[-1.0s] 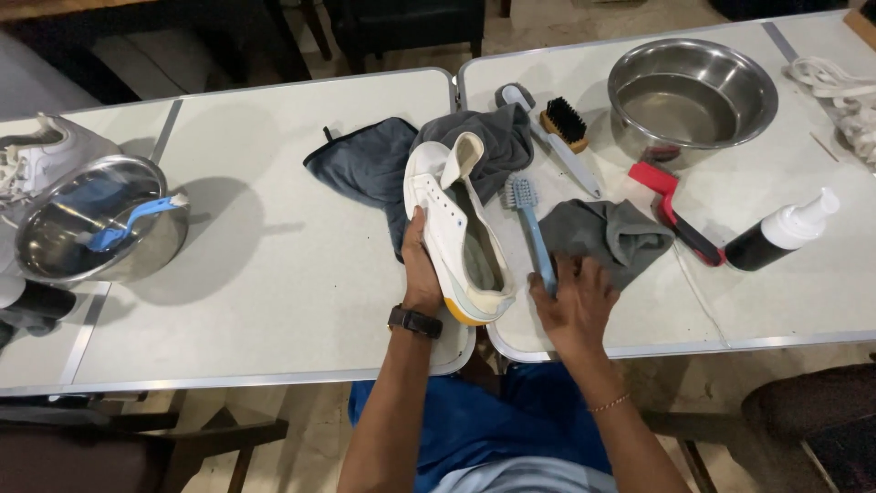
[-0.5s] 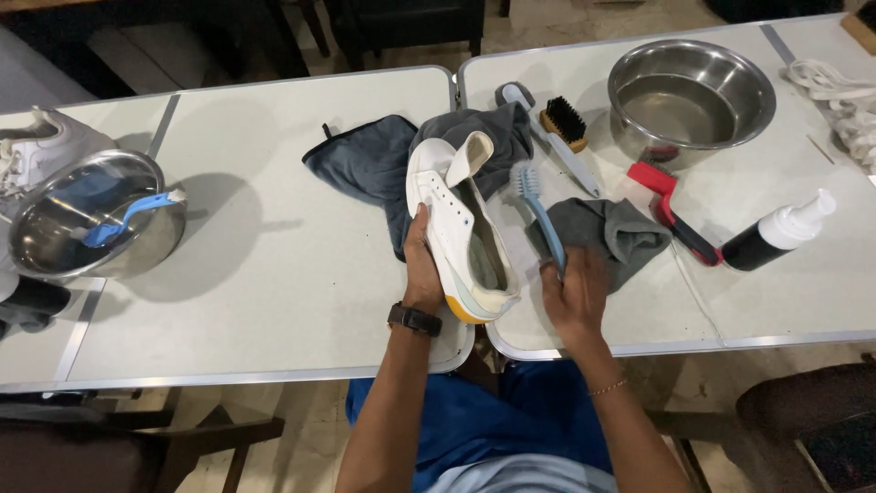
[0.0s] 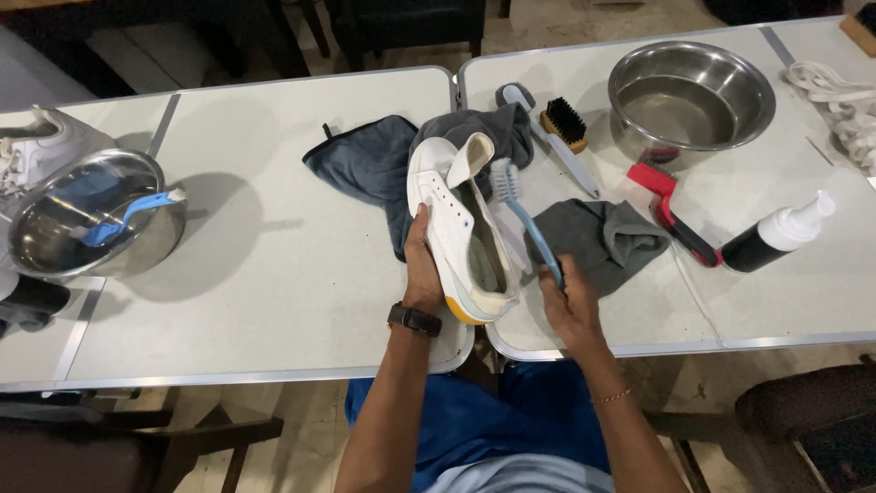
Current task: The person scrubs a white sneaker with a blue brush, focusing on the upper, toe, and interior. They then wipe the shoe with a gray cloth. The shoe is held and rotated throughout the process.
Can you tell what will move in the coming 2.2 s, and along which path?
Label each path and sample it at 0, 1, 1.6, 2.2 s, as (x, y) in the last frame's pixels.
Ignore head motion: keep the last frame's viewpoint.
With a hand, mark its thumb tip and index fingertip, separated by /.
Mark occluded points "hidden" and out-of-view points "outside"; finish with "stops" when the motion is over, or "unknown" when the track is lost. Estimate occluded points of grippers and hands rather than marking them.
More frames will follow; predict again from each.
light blue scrub brush: (527, 220) (514, 236) (508, 236) (507, 231)
right hand: (550, 275)/(545, 274) (532, 272)/(522, 271) (541, 276)/(526, 286) (535, 286)/(532, 307)

